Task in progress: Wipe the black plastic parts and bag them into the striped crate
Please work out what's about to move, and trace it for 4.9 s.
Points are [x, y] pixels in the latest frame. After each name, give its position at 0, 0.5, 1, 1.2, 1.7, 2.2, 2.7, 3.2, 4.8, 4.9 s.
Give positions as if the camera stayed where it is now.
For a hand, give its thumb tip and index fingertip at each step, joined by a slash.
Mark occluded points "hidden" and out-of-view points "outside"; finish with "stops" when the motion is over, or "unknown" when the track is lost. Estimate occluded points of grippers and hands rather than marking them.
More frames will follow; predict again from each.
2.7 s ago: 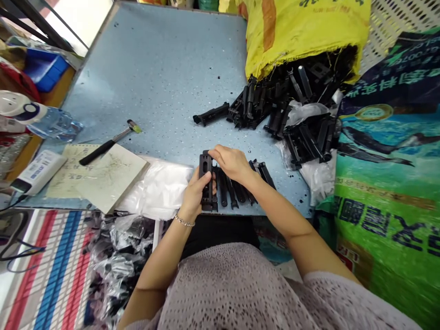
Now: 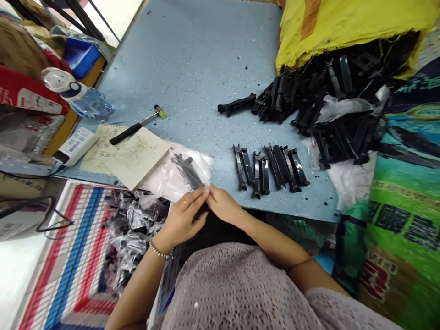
black plastic part: [243, 166] [243, 166] [243, 166] [243, 166] [204, 164] [208, 188] [173, 205] hidden hidden hidden
black plastic part: [261, 173] [261, 173] [261, 173] [261, 173] [261, 173] [261, 173] [261, 173] [256, 176] [201, 177] [197, 172]
clear plastic bag: hidden hidden hidden hidden [185, 173] [191, 172] [170, 200] hidden hidden hidden
right hand: [200, 191]/[201, 197] [222, 279]/[197, 287] [291, 197]/[272, 180] [246, 172]/[252, 168] [213, 168]/[208, 170] [212, 190]/[212, 194] [211, 214]/[200, 203] [263, 184]/[263, 182] [208, 187]/[206, 192] [206, 188]/[204, 189]

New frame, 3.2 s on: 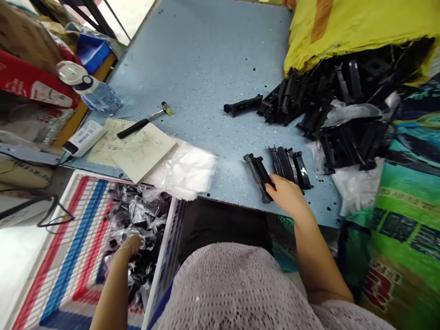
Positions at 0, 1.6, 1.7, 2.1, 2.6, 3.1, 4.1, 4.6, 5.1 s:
black plastic part: [259, 176] [206, 171] [203, 167] [128, 245] hidden hidden hidden hidden hidden
black plastic part: [282, 164] [282, 164] [282, 164] [282, 164] [253, 167] [249, 152] [206, 169] [143, 231] hidden
black plastic part: [299, 170] [299, 170] [299, 170] [299, 170] [299, 170] [299, 170] [299, 170] [299, 170] [286, 159]
clear plastic bag: hidden [199, 169] [199, 167] [117, 239] hidden hidden hidden hidden hidden
clear plastic bag: hidden hidden hidden hidden hidden [195, 168] [202, 165] [141, 225] hidden
right hand: [266, 184]/[266, 182] [211, 184]/[209, 189] [210, 184]/[207, 186] [232, 195]/[218, 187] [271, 164]/[265, 159] [253, 170]/[249, 162] [213, 178]/[209, 176] [255, 186]/[247, 172] [285, 173]/[280, 171]

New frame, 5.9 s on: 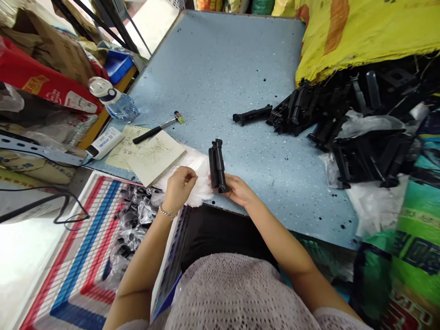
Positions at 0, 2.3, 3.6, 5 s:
black plastic part: [252, 115] [226, 152] [289, 179] [289, 179]
right hand: [217, 176]/[211, 176] [236, 149]/[228, 151] [290, 119]/[300, 113] [268, 111]/[278, 104]

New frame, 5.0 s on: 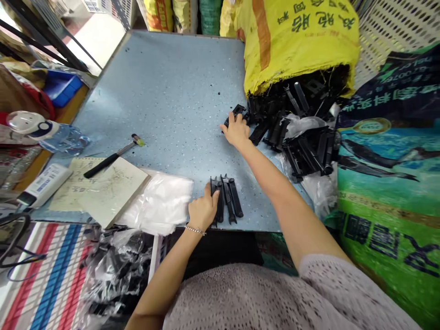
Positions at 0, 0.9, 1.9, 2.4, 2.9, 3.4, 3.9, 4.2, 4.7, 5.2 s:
black plastic part: [217, 201] [229, 191] stops
black plastic part: [235, 117] [193, 182] [219, 198] stops
black plastic part: hidden hidden [197, 169] [192, 193] [204, 195] hidden hidden hidden hidden hidden
black plastic part: [259, 131] [259, 131] [259, 131] [259, 131] [262, 129] [199, 172] [192, 193] [200, 201] [210, 201] [202, 190]
left hand: [216, 193]/[206, 184] [195, 177]/[197, 177] [186, 170]/[197, 163] [186, 178]/[197, 176] [210, 197]/[195, 180] [206, 173]/[200, 166] [198, 188]/[199, 181] [202, 199]/[203, 191] [209, 183]/[224, 185] [179, 206]/[178, 208]
right hand: [223, 125]/[231, 117] [203, 161]/[206, 182] [210, 181]/[207, 172] [196, 200]/[203, 203] [241, 139]/[249, 133] [212, 217]/[203, 215] [202, 183]/[210, 188] [217, 207]/[218, 210] [247, 184]/[239, 169] [218, 203]/[212, 191]

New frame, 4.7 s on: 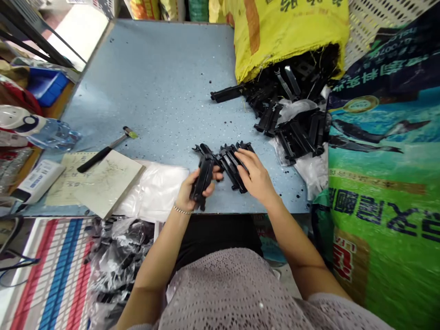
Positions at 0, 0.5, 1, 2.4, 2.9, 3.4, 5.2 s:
black plastic part: [211, 175] [211, 175] [211, 175] [211, 175] [211, 175] [211, 175] [229, 171]
black plastic part: hidden hidden [198, 162] [198, 162] [189, 157] [185, 167] hidden
black plastic part: [203, 180] [190, 171] [155, 167] [98, 297] hidden hidden hidden
clear plastic bag: hidden [166, 182] [157, 194] [97, 288] hidden hidden hidden
left hand: [202, 165]/[218, 167] [175, 192]/[175, 194] [153, 196]/[160, 193] [110, 291]/[120, 279] [133, 254]/[133, 263] [170, 189]/[168, 193] unknown
right hand: [240, 165]/[232, 150] [212, 184]/[206, 174] [177, 178]/[174, 178] [184, 196]/[169, 196] [203, 156]/[200, 149] [192, 182]/[185, 182] [241, 169]/[225, 162]

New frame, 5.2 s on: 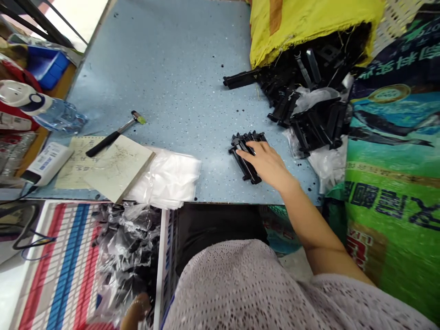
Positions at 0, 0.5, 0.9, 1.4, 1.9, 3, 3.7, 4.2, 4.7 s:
black plastic part: [244, 152] [244, 152] [244, 152] [244, 152] [244, 152] [238, 156] [183, 166] [187, 183] [136, 261]
black plastic part: [245, 161] [222, 162] [182, 167] [197, 189] [189, 181] hidden hidden hidden hidden
clear plastic bag: hidden [179, 169] [166, 173] [178, 173] [185, 173] hidden hidden hidden hidden
clear plastic bag: hidden hidden hidden hidden hidden hidden [171, 174] [180, 173] [126, 252]
right hand: [256, 160]/[239, 153] [236, 167]/[232, 167] [193, 177]/[190, 179] [212, 194]/[204, 197] [197, 192]/[197, 193] [250, 162]/[248, 154] [194, 173]/[193, 176] [198, 190]/[196, 195] [248, 166]/[242, 156]

